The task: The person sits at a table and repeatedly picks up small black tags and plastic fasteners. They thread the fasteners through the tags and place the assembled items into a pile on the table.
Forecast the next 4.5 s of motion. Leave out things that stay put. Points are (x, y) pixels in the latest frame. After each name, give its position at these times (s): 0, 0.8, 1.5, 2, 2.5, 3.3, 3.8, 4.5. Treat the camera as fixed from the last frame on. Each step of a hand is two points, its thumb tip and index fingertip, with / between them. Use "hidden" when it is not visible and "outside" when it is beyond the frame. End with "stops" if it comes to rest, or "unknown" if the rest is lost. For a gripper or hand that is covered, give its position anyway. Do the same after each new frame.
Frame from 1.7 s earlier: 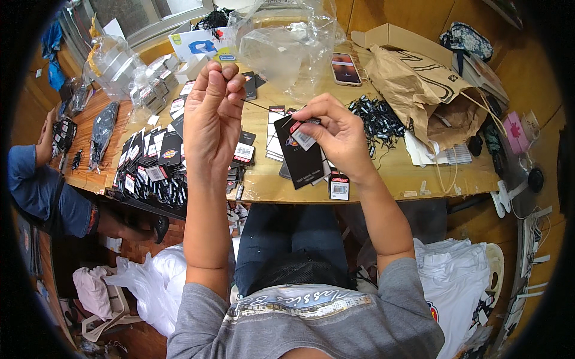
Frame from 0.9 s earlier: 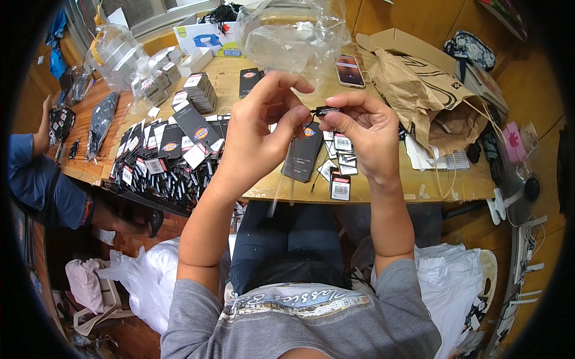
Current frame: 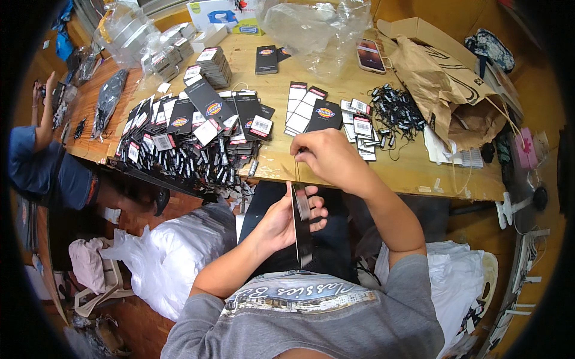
black logo tag: (323, 120) (323, 120) (323, 120) (319, 129) (327, 97) (318, 89) (324, 94) (358, 138)
long white tag with red stripe: (305, 109) (305, 109) (305, 109) (302, 112) (300, 81) (300, 91) hidden hidden
small barcode tag: hidden hidden hidden hidden hidden (355, 106) (358, 86) (364, 121)
left hand: (289, 184)/(315, 190) (295, 212)/(304, 196) (184, 83)/(195, 78) (301, 112)/(314, 83) (293, 67)/(291, 55) (308, 65)/(311, 64) (319, 73)/(323, 70) (362, 109)/(364, 107)
right hand: (301, 155)/(299, 152) (292, 166)/(288, 162) (239, 148)/(237, 141) (324, 128)/(329, 99) (337, 75)/(334, 68) (356, 112)/(362, 102) (358, 84)/(354, 80) (388, 138)/(396, 138)

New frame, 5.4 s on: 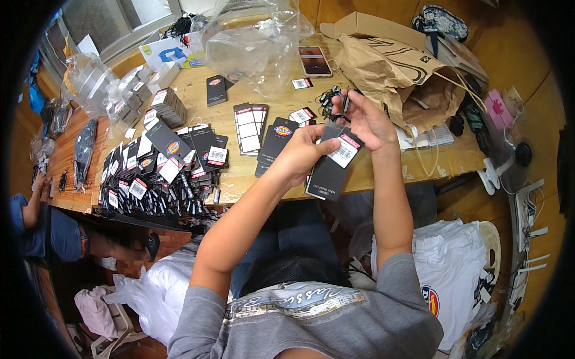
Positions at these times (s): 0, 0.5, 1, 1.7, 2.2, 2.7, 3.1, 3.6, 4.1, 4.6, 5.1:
black logo tag: (330, 166) (286, 178) (234, 128) (240, 121) (244, 114) (254, 143) (251, 128) (251, 120) (254, 126) (263, 121) (258, 126)
small barcode tag: (343, 150) (299, 164) (255, 110) (261, 109) (265, 117) (272, 139) (262, 123) (267, 125) hidden hidden hidden
black cord fastener: (345, 105) (366, 47) (268, 108) (271, 103) (274, 102) (276, 120) (274, 111) (278, 111) (267, 117) (271, 121) (273, 119)
left hand: (341, 141)/(344, 136) (295, 155)/(297, 148) (245, 112)/(236, 101) (255, 114)/(258, 99) (257, 120)/(259, 98) (242, 107)/(237, 85) (249, 108)/(250, 89) (256, 120)/(254, 106) (252, 129)/(247, 117) (255, 131)/(256, 122) (246, 125)/(240, 103)
right hand: (353, 94)/(344, 93) (374, 48)/(361, 44) (268, 110)/(271, 107) (276, 108)/(279, 108) (278, 105)/(280, 104) (278, 122)/(280, 120) (277, 115)/(280, 112) (279, 120)/(287, 117) (269, 123)/(277, 128) (272, 123)/(278, 128) (274, 125)/(280, 123)

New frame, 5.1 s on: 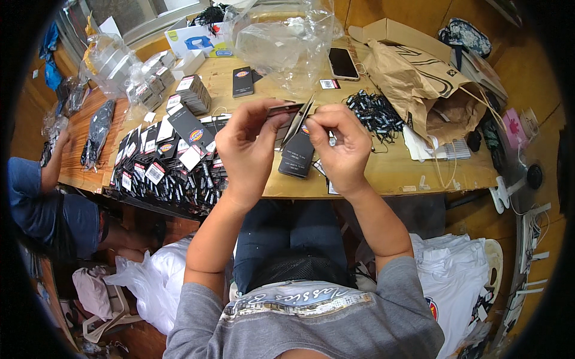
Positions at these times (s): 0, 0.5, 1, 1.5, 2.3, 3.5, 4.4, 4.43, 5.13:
black logo tag: (297, 122) (293, 132) (295, 131) (295, 138) (293, 162) (291, 231) (143, 139) (145, 139) hidden
long white tag with red stripe: (283, 110) (287, 135) (291, 136) (288, 140) hidden (297, 259) hidden hidden hidden
small barcode tag: hidden hidden hidden hidden hidden (286, 214) (144, 139) (146, 139) hidden
black cord fastener: (308, 117) (310, 115) (304, 119) (312, 112) (317, 116) (273, 185) (193, 195) (195, 192) hidden
black logo tag: (297, 152) (297, 152) (297, 152) (297, 152) (297, 152) (297, 152) (297, 152) (297, 152) (299, 137)
left hand: (280, 120)/(276, 96) (286, 125)/(298, 112) (295, 118)/(295, 116) (243, 82)/(250, 77) (304, 122)/(296, 101) (285, 218)/(294, 208) (134, 132)/(147, 129) (140, 125)/(152, 122) (270, 124)/(264, 91)
right hand: (308, 122)/(315, 122) (310, 123)/(318, 122) (305, 127)/(312, 125) (322, 118)/(309, 109) (325, 97)/(325, 110) (266, 179)/(275, 174) (190, 189)/(192, 193) (196, 184)/(199, 185) (303, 119)/(305, 108)

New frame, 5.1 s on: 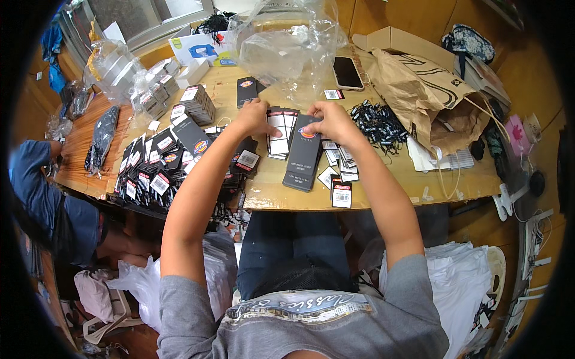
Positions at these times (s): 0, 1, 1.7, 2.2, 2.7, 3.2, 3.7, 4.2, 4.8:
black logo tag: (304, 151) (284, 127) (278, 122) (321, 146) (350, 198) (368, 179) (359, 203) (319, 143) (257, 163)
long white tag with red stripe: (278, 132) (271, 129) (293, 133) (309, 136) (335, 227) (350, 199) (345, 235) (302, 179) (250, 202)
small barcode tag: (333, 94) (330, 96) (321, 83) (325, 128) (358, 185) (378, 166) (372, 186) (329, 117) (260, 140)
black cord fastener: hidden hidden hidden hidden (380, 147) (377, 127) (370, 117) (356, 117) (388, 123)
left hand: (274, 135)/(268, 102) (276, 103)/(281, 102) (274, 110)/(269, 119) (322, 120)/(320, 113) (355, 171)/(360, 162) (373, 158)/(374, 152) (366, 173)/(372, 169) (321, 108)/(330, 106) (254, 129)/(266, 122)
right hand: (307, 131)/(310, 119) (325, 94)/(339, 91) (329, 81)/(328, 76) (361, 128)/(365, 124) (387, 145)/(388, 145) (382, 129)/(373, 132) (375, 100)/(367, 110) (368, 109)/(341, 115) (391, 118)/(388, 116)

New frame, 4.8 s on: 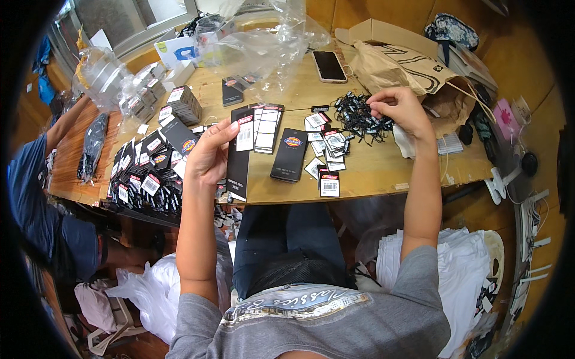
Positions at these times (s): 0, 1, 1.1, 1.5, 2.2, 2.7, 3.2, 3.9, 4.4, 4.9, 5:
black logo tag: (239, 153) (237, 140) (237, 138) (233, 130) (255, 122) (262, 115) (270, 113) (269, 122) (277, 121) (271, 130) (267, 139)
long white tag with red stripe: (236, 193) hidden hidden hidden (232, 130) (245, 126) (247, 129) (252, 132) (274, 126) (268, 133) (259, 154)
small barcode tag: (244, 133) (236, 122) (239, 118) (253, 115) (270, 120) (270, 128) (274, 119) hidden hidden hidden hidden
black cord fastener: (371, 111) (273, 104) (260, 109) (263, 105) (275, 110) (276, 112) (282, 109) (282, 122) (282, 121) (277, 129) (277, 129)
left hand: (237, 123)/(249, 115) (225, 118)/(225, 109) (226, 116)/(221, 108) (244, 117)/(236, 106) (252, 131)/(246, 112) (258, 129)/(251, 112) (260, 130)/(264, 110) (257, 134)/(262, 114) (260, 140)/(269, 122) (264, 124)/(264, 113) (267, 124)/(265, 116)
right hand: (374, 106)/(370, 104) (285, 100)/(279, 91) (269, 108)/(266, 102) (265, 109)/(270, 106) (281, 115)/(286, 109) (280, 117)/(288, 112) (285, 115)/(291, 110) (281, 130)/(287, 126) (283, 126)/(292, 122) (277, 129)/(285, 123) (275, 130)/(283, 123)

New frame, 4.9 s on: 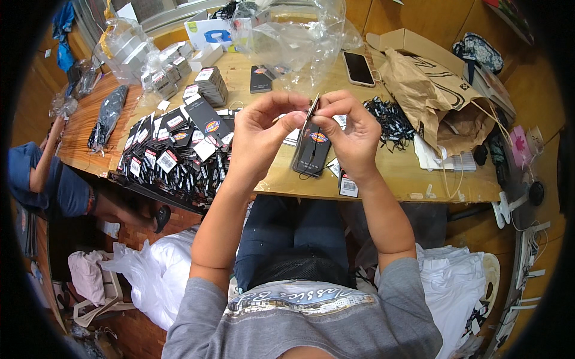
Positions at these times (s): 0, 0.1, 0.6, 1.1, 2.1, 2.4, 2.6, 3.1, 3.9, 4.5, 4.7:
black logo tag: (307, 121) (301, 130) (313, 105) (307, 143) (286, 172) (308, 214) (299, 217) (296, 217) hidden hidden hidden
long white tag with red stripe: (304, 124) (291, 143) (308, 106) hidden hidden (316, 247) (301, 248) (294, 245) hidden hidden hidden
black cord fastener: (313, 121) (313, 121) (317, 103) (328, 111) (320, 120) (291, 162) (287, 173) hidden hidden hidden hidden
black logo tag: (312, 151) (312, 151) (312, 151) (312, 151) (312, 151) (312, 151) (312, 151) (312, 151) (312, 151) (316, 140) (318, 142)
long white tag with red stripe: hidden hidden (293, 120) (293, 120) (293, 120) (293, 120) (293, 120) (293, 120) (293, 120) (296, 114) (295, 106)
left hand: (302, 114)/(302, 104) (304, 114)/(302, 107) (247, 75)/(252, 74) (313, 112)/(316, 98) (313, 124)/(306, 91) (307, 199)/(320, 186) (301, 211)/(313, 199) (297, 213)/(302, 204) (255, 113)/(259, 99) (290, 117)/(298, 87) (293, 98)/(289, 83)
right hand: (313, 122)/(321, 117) (311, 122)/(319, 116) (334, 113)/(329, 108) (340, 108)/(332, 101) (331, 118)/(324, 113) (295, 149)/(293, 146) (287, 161)/(287, 159) (285, 165)/(283, 162) (297, 147)/(304, 128) (314, 151)/(321, 125) (313, 139)/(319, 121)

